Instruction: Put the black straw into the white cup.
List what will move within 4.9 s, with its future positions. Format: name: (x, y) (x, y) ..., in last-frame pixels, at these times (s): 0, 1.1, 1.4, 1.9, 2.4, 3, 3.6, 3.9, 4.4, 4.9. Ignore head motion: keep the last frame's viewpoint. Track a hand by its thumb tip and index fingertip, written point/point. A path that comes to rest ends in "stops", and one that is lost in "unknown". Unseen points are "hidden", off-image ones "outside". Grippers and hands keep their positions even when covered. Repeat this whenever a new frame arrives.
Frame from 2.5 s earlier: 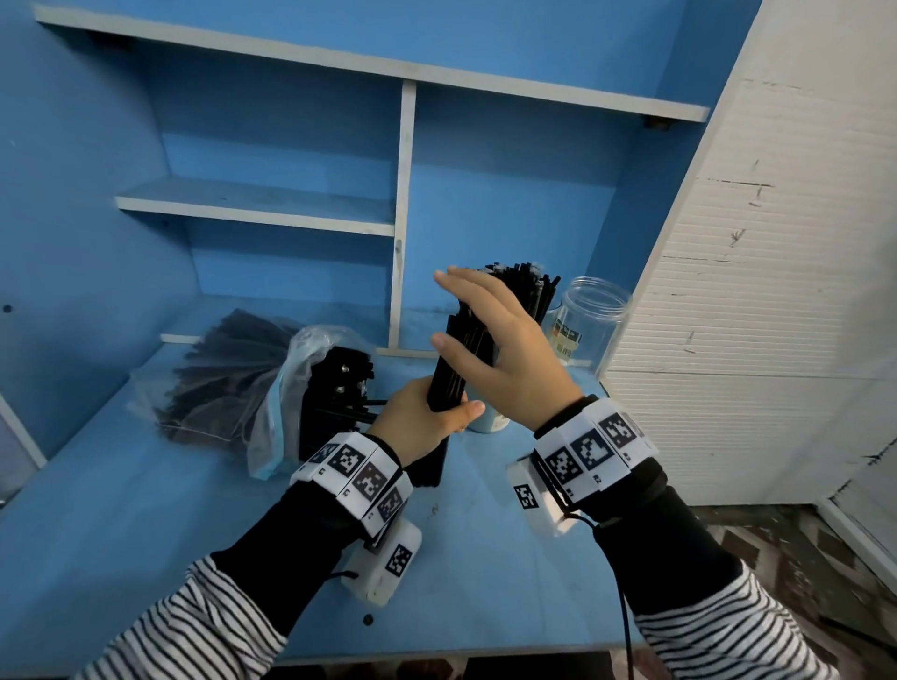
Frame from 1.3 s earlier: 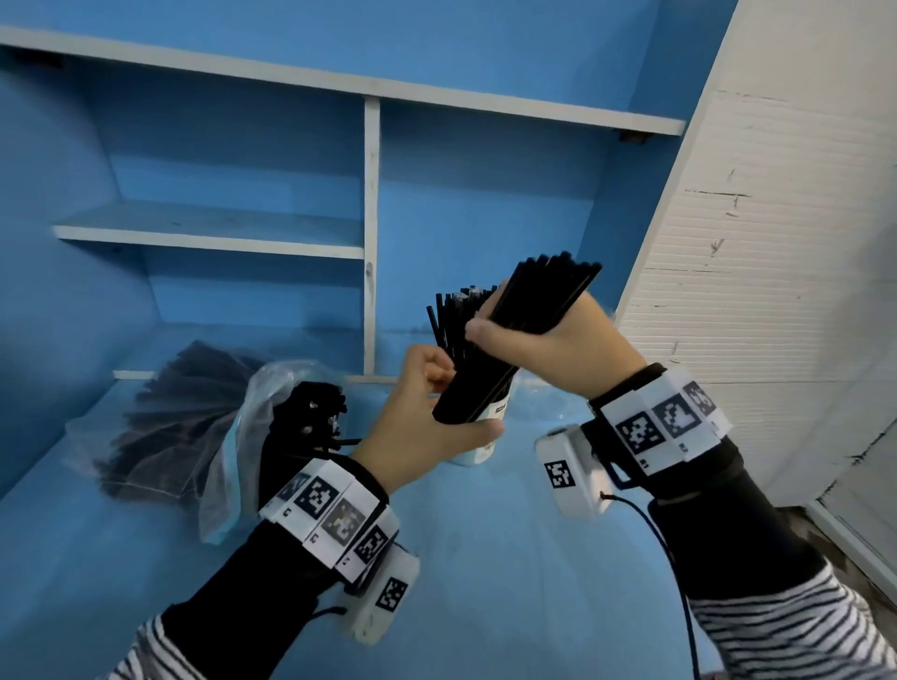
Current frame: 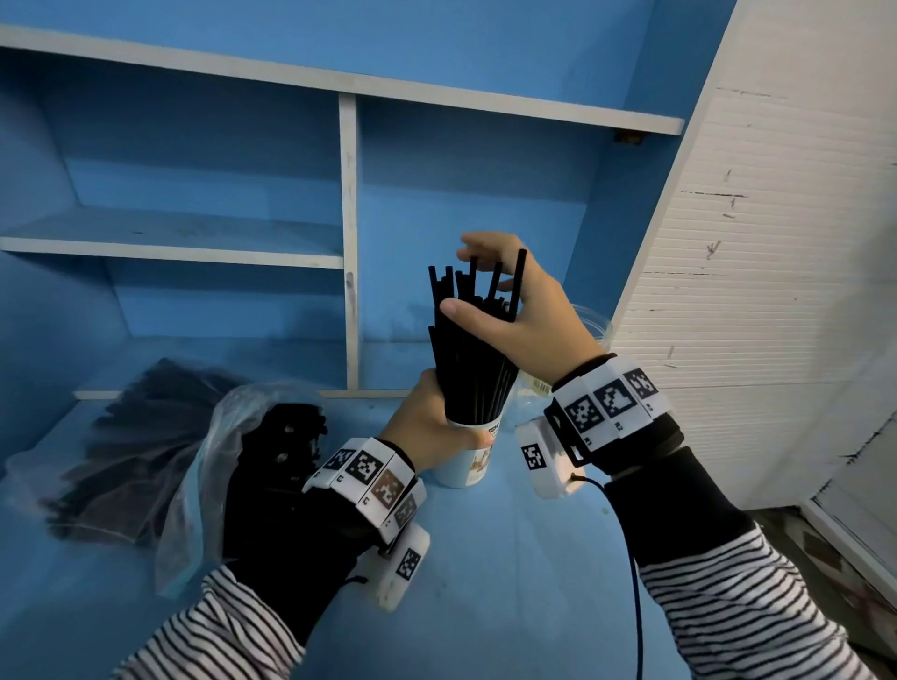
bundle of black straws: (474, 344) (463, 374) (462, 371) (453, 373) stops
bundle of black straws with a wrapped one: hidden hidden hidden hidden (270, 463) (253, 446) (255, 439) (259, 430) (261, 435) (318, 434)
clear plastic bag of black straws: (175, 470) (175, 470) (175, 470) (175, 470) (152, 461) (174, 469) (188, 466) (166, 465) (181, 456) (143, 453)
left hand: (488, 433)/(470, 385) (494, 434)/(461, 381) (490, 439)/(453, 378) (298, 425)/(318, 400) (216, 466)/(244, 423) (202, 427)/(216, 383) (203, 421)/(214, 375) (265, 443)/(236, 380) (238, 437)/(230, 384) (262, 437)/(269, 371)
right hand: (449, 300)/(467, 247) (442, 324)/(436, 300) (466, 319)/(460, 299) (359, 413)/(347, 411) (247, 529)/(247, 466) (232, 493)/(217, 449) (261, 445)/(245, 425) (262, 442)/(249, 399) (266, 449)/(249, 422) (363, 420)/(348, 405)

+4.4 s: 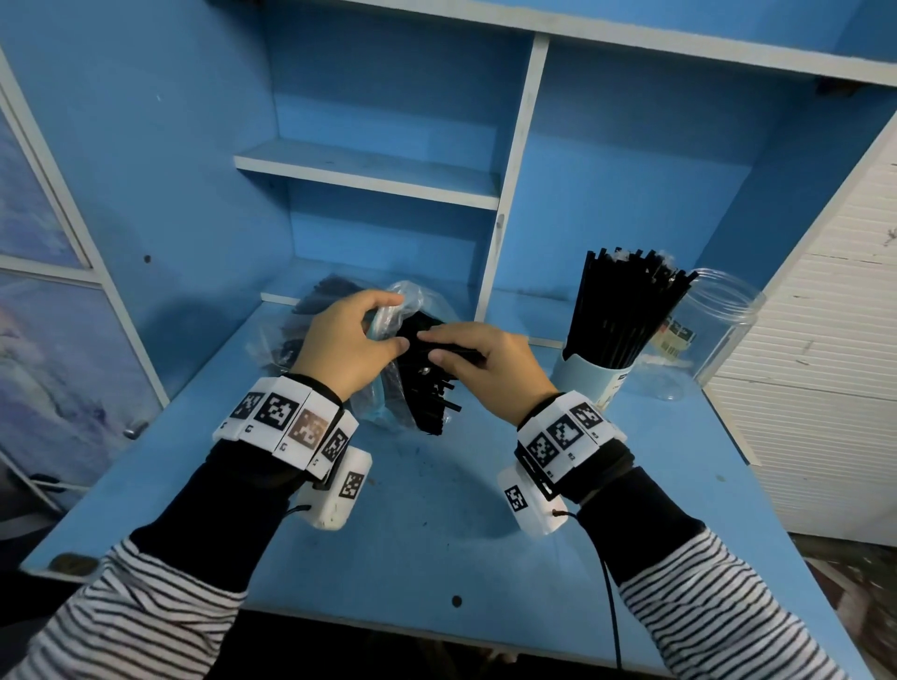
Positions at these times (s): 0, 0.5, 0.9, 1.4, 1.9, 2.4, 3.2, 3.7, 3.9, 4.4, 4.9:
bundle of black straws with a wrapped one: (430, 341) (481, 346) (555, 337) (602, 297) (557, 370) (559, 376) (592, 375) (658, 284) (685, 266) (679, 261) (655, 266)
clear plastic bag of black straws: (357, 351) (340, 339) (355, 353) stops
left hand: (406, 341)/(404, 296) (435, 341)/(447, 287) (543, 360)/(532, 343) (615, 337)/(580, 357) (591, 376)/(581, 390) (585, 398)/(572, 415) (615, 414)/(603, 416) (651, 374)/(595, 306) (631, 394)/(573, 303) (619, 392)/(585, 335) (611, 395)/(589, 327)
right hand: (434, 352)/(421, 329) (523, 340)/(510, 325) (593, 330)/(573, 316) (628, 233)/(623, 173) (559, 315)/(549, 266) (560, 319)/(554, 296) (562, 369)/(599, 288) (645, 249)/(648, 260) (677, 219)/(678, 232) (670, 210)/(677, 225) (635, 220)/(646, 232)

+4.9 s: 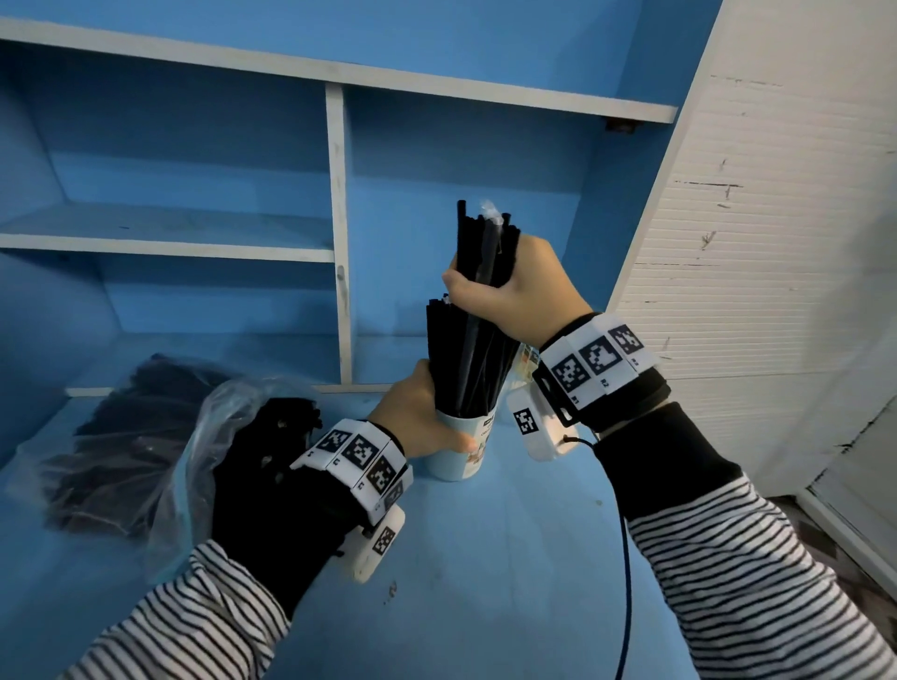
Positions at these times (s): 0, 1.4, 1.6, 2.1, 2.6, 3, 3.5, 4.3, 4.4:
bundle of black straws with a wrapped one: (481, 311) (510, 326) (523, 320) (525, 326) (522, 330) (514, 335) (502, 333) (499, 357) (502, 360)
left hand: (477, 443)/(451, 371) (498, 424)/(479, 367) (493, 423)/(473, 363) (483, 434)/(473, 386) (490, 428)/(476, 378) (506, 412)/(480, 373) (492, 423)/(484, 382) (491, 420)/(472, 349) (490, 418)/(451, 340)
right hand: (448, 269)/(470, 276) (475, 293)/(492, 304) (504, 285)/(511, 300) (491, 290)/(501, 306) (487, 288)/(504, 311) (476, 295)/(499, 316) (459, 317)/(461, 284) (481, 310)/(485, 263) (485, 316)/(516, 243)

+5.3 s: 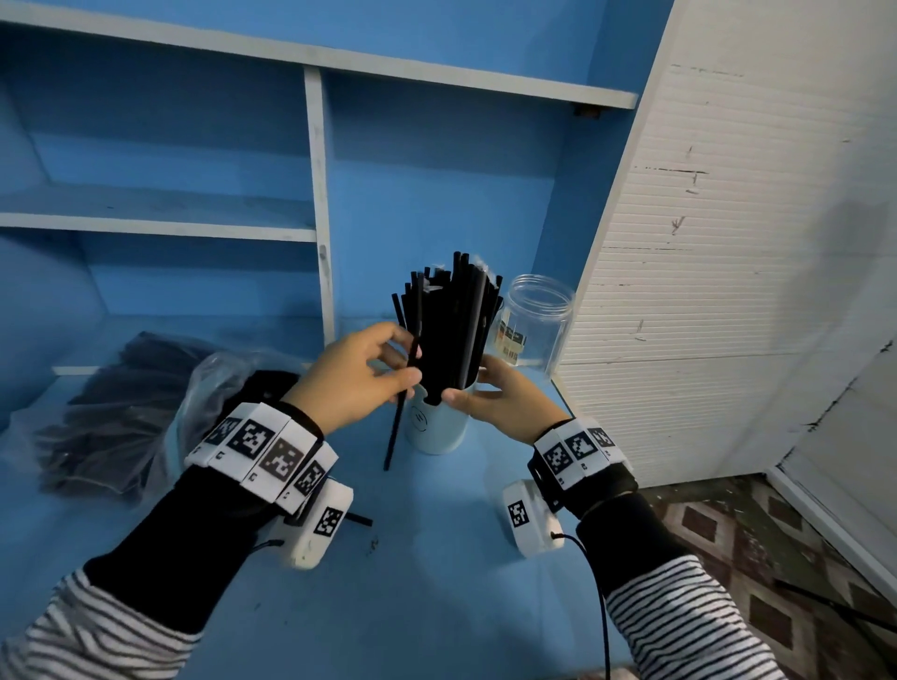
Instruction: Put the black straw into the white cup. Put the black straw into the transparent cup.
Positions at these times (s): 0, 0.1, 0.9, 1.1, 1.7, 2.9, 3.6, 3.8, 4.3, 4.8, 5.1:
white cup: (439, 423) (437, 423) (437, 423) (438, 424) (438, 425) (436, 420) (402, 409) (403, 405) (397, 369) (396, 369) (389, 369)
transparent cup: hidden hidden hidden hidden hidden hidden (472, 326) (472, 326) (465, 335) (462, 336) (460, 358)
bundle of black straws with a wrapped one: (468, 328) (468, 328) (468, 328) (468, 328) (468, 328) (468, 328) (420, 319) (430, 318) (410, 289) stops
single black straw: (404, 384) (405, 326) (421, 343) hidden hidden hidden hidden hidden hidden hidden hidden
left hand: (418, 372)/(415, 356) (418, 340)/(410, 329) (446, 360)/(432, 356) (451, 385)/(427, 382) (489, 270)/(506, 261) (469, 291)/(487, 276) (426, 365)/(384, 323) (426, 365)/(395, 329) (409, 335)/(382, 310) (407, 336)/(355, 303) (345, 320)/(347, 302)
right hand: (440, 392)/(457, 358) (439, 392)/(455, 357) (441, 392)/(457, 357) (438, 393)/(460, 359) (440, 393)/(461, 358) (441, 393)/(463, 354) (406, 380)/(420, 349) (414, 390)/(436, 348) (447, 357)/(491, 352) (449, 343)/(497, 340) (447, 364)/(495, 363)

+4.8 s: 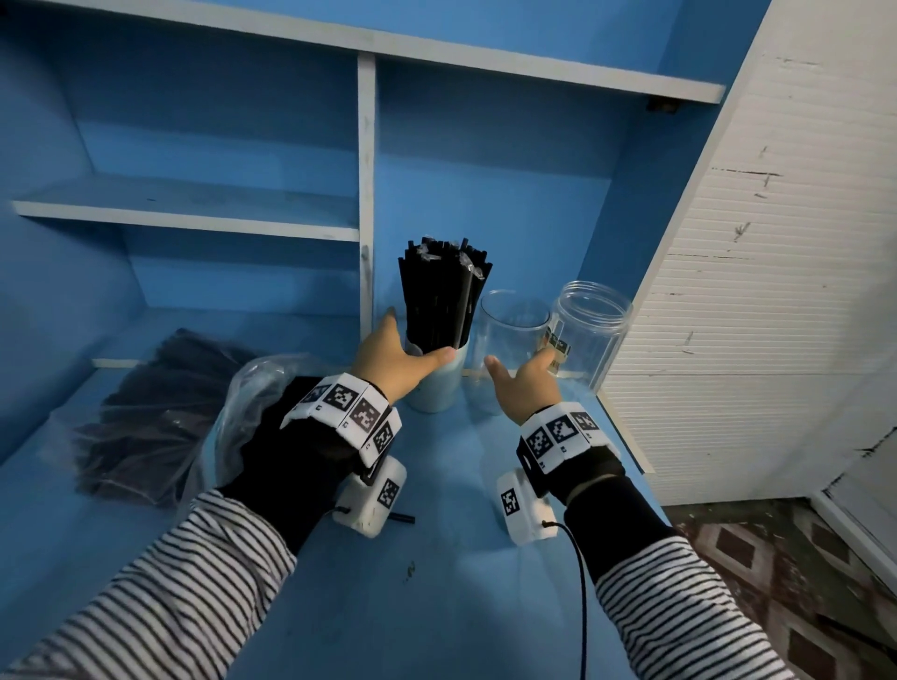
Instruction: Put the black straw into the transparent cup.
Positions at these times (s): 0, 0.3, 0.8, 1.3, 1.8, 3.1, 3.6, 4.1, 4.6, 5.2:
transparent cup: (509, 348) (506, 376) (456, 412) (432, 418) stops
bundle of black straws: hidden hidden hidden hidden hidden (238, 403) (241, 403) (272, 394) (248, 406) (284, 389)
clear plastic bag of black straws: (182, 423) (182, 423) (203, 429) (204, 441) (191, 445) (130, 449) (112, 456) (104, 467) (86, 470) (51, 489)
left hand: (450, 345)/(395, 306) (389, 328)/(392, 309) (268, 413)/(290, 386) (231, 410)/(267, 382) (233, 415)/(256, 364) (177, 382)/(206, 327) (187, 382)/(219, 329) (193, 386)/(220, 336) (195, 374)/(226, 328) (194, 387)/(223, 337)
right hand: (493, 354)/(542, 352) (491, 378)/(541, 377) (448, 406)/(501, 403) (378, 502)/(391, 482) (304, 443)/(284, 446) (223, 427)/(209, 386) (243, 417)/(216, 397) (293, 405)/(269, 384) (233, 427)/(234, 386) (310, 387)/(293, 368)

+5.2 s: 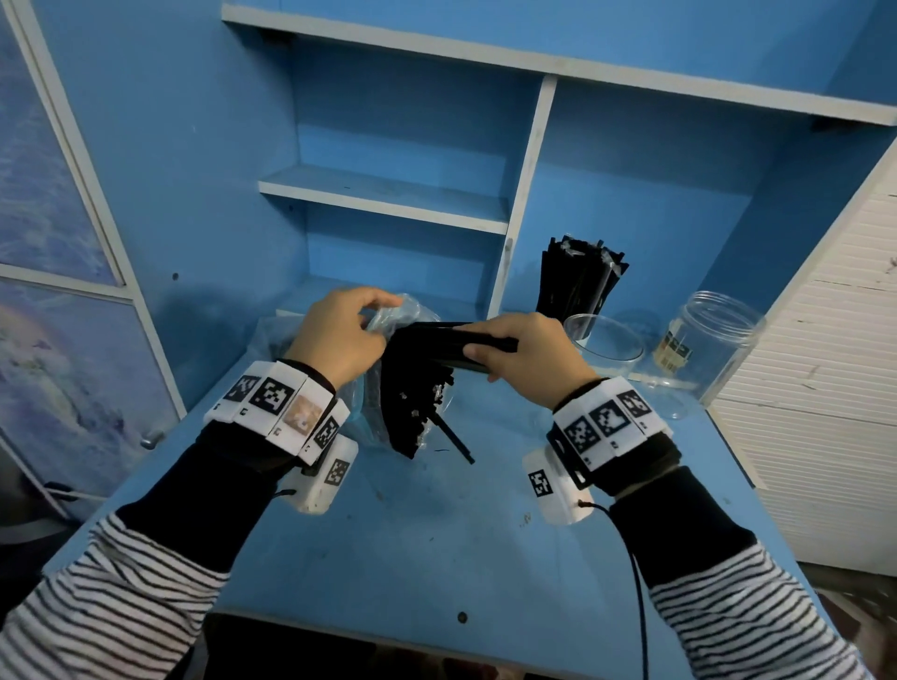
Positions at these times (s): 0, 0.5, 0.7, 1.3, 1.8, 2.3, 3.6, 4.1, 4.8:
bundle of black straws: (448, 345) (509, 374) (497, 364) (496, 364) (497, 333) (545, 291) (534, 397) (542, 399) (569, 405)
pair of loose black straws: (448, 435) (448, 435) (448, 435) (464, 427) (501, 376) hidden hidden hidden hidden
left hand: (376, 335)/(403, 298) (491, 380)/(491, 371) (497, 374)/(494, 363) (498, 375)/(492, 361) (508, 353)/(481, 360) (583, 304)/(566, 323) (579, 400)/(556, 419) (584, 441)/(551, 433) (591, 458)/(583, 444)
right hand: (470, 346)/(456, 329) (517, 381)/(501, 352) (510, 401)/(530, 360) (460, 452)/(475, 421) (515, 369)/(523, 369) (618, 221)/(612, 199) (535, 316)/(534, 254) (533, 343)/(527, 312) (544, 378)/(569, 388)

